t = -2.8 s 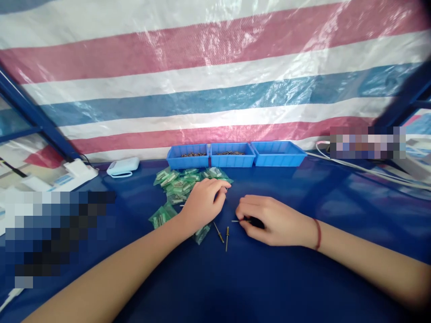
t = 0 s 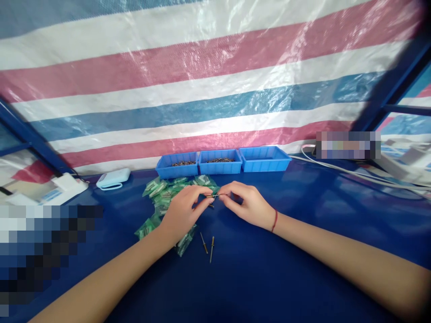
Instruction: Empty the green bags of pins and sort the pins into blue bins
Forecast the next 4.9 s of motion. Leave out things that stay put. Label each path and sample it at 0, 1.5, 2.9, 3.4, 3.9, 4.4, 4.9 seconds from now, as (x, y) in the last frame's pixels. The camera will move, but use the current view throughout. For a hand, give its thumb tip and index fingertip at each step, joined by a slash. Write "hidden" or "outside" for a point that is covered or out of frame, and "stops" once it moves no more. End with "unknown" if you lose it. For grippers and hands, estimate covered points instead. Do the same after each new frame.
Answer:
thin metal pin: hidden hidden (222, 202) (215, 195) (215, 195) hidden hidden
left hand: (212, 199)/(212, 195) (211, 200)/(213, 203) (200, 166)/(204, 160) (213, 204)/(216, 196) (210, 200)/(213, 198) (205, 160)/(207, 161) (203, 193)/(207, 191)
right hand: (222, 196)/(219, 198) (217, 196)/(216, 194) (227, 199)/(217, 198) (222, 195)/(216, 195) (219, 195)/(215, 194) (218, 211)/(208, 203) (215, 213)/(211, 206)

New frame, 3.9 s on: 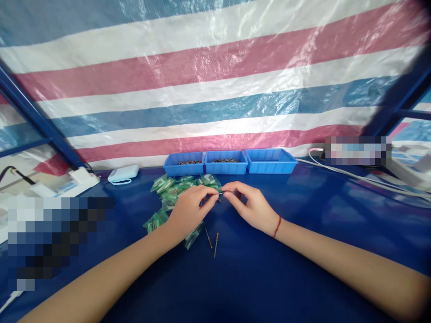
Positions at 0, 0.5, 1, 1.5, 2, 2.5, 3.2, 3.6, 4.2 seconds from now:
thin metal pin: (209, 238) (209, 238) (209, 238) (209, 238) (212, 207) (218, 197) hidden hidden hidden
left hand: (216, 197)/(219, 196) (212, 160)/(213, 161) (209, 190)/(213, 189) (200, 196)/(207, 194) (200, 200)/(211, 191) (213, 201)/(217, 198) (217, 151)/(216, 146) (199, 188)/(206, 186) (200, 199)/(209, 196)
right hand: (226, 193)/(221, 191) (223, 208)/(214, 200) (220, 210)/(217, 204) (216, 220)/(210, 209) (218, 206)/(219, 212) (222, 194)/(223, 202) (219, 212)/(211, 206) (219, 214)/(206, 206) (214, 207)/(213, 209)

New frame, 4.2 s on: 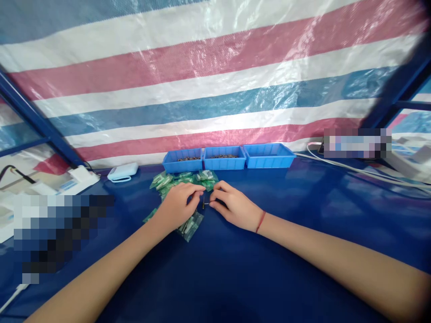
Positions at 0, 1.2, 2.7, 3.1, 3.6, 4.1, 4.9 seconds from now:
thin metal pin: (208, 205) (233, 204) (217, 192) (220, 190) hidden hidden hidden
thin metal pin: hidden hidden hidden hidden (204, 201) (207, 198) (213, 193)
left hand: (198, 193)/(207, 191) (202, 187)/(203, 191) (213, 192)/(214, 194) (211, 191)/(214, 193) (218, 150)/(217, 141) (203, 192)/(208, 186) (210, 197)/(212, 199)
right hand: (211, 201)/(210, 203) (227, 188)/(224, 183) (217, 191)/(220, 203) (220, 191)/(223, 190) (215, 208)/(203, 202) (215, 193)/(213, 197) (216, 185)/(216, 186)

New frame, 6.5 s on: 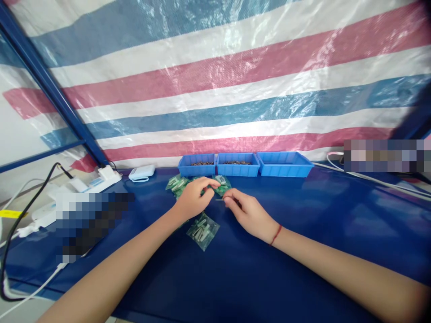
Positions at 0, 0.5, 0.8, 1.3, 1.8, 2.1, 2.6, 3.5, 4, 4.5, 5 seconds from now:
thin metal pin: (220, 200) (228, 192) (227, 191) hidden hidden hidden hidden hidden hidden hidden hidden
thin metal pin: hidden hidden hidden hidden hidden hidden (212, 211) (219, 196) hidden hidden hidden
thin metal pin: hidden hidden hidden hidden hidden hidden hidden hidden hidden (203, 202) (214, 206)
translucent green bag: (203, 231) (203, 231) (203, 231) (203, 231) (203, 231) (220, 231) (227, 219) stops
left hand: (212, 189)/(221, 187) (224, 194)/(228, 195) (222, 194)/(226, 194) (229, 156)/(230, 150) (192, 201)/(200, 201) (196, 211)/(204, 209) (208, 208)/(210, 209) (212, 204)/(213, 202) (194, 196)/(195, 200) (194, 205)/(194, 211) (208, 206)/(209, 206)
right hand: (225, 198)/(224, 205) (230, 188)/(231, 200) (230, 190)/(233, 185) (220, 216)/(214, 201) (218, 223)/(210, 215) (215, 238)/(223, 238) (216, 220)/(216, 214) (225, 196)/(224, 200) (242, 157)/(242, 154) (216, 208)/(213, 208) (215, 208)/(213, 207)

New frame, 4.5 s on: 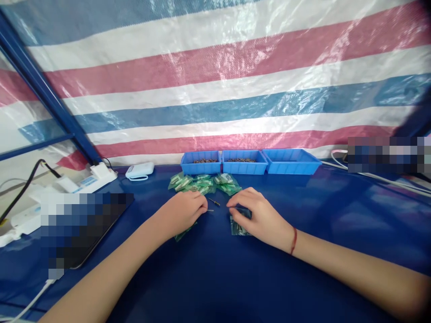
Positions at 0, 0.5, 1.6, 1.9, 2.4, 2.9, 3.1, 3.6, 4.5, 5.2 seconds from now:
thin metal pin: (215, 203) (232, 208) hidden hidden hidden hidden hidden hidden hidden hidden
thin metal pin: (209, 211) hidden (210, 207) (224, 201) (231, 204) hidden hidden hidden hidden hidden
thin metal pin: hidden hidden hidden hidden hidden hidden hidden (248, 206) (247, 207) (248, 215)
bunch of green bags: (192, 184) (192, 184) (192, 184) (192, 184) (192, 184) (193, 188) (193, 187) (192, 189) (190, 192) (190, 192)
left hand: (205, 207)/(205, 213) (226, 209)/(226, 209) (210, 204)/(208, 208) (222, 194)/(224, 202) (227, 201)/(226, 205) (203, 202)/(199, 177) (197, 186)/(200, 181) unknown
right hand: (232, 210)/(227, 210) (234, 210)/(231, 210) (231, 200)/(227, 200) (223, 215)/(224, 204) (231, 209)/(228, 207) (238, 159)/(237, 155) (216, 193)/(214, 183) (229, 168)/(226, 167) (257, 211)/(250, 209) (254, 217)/(251, 220)

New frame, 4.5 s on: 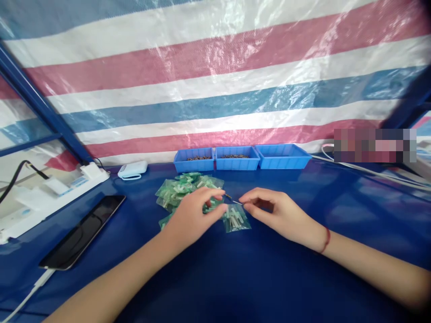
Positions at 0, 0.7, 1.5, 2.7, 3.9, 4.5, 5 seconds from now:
translucent green bag: (236, 218) (236, 218) (236, 218) (234, 213) (271, 225) stops
bunch of green bags: (180, 189) (180, 189) (180, 189) (180, 189) (179, 179) (203, 196) (246, 197)
small green bag: (209, 184) (209, 184) (209, 184) (209, 184) (212, 194) (226, 198) (271, 210)
left hand: (222, 202)/(224, 193) (229, 214)/(232, 215) (224, 195)/(227, 189) (237, 223)/(234, 202) (188, 175)/(187, 169) (213, 217)/(212, 182) (251, 204)/(244, 182)
right hand: (246, 206)/(240, 204) (241, 212)/(239, 215) (235, 192)/(233, 195) (237, 154)/(236, 150) (214, 176)/(216, 180) (220, 207)/(218, 192) (255, 188)/(255, 189)

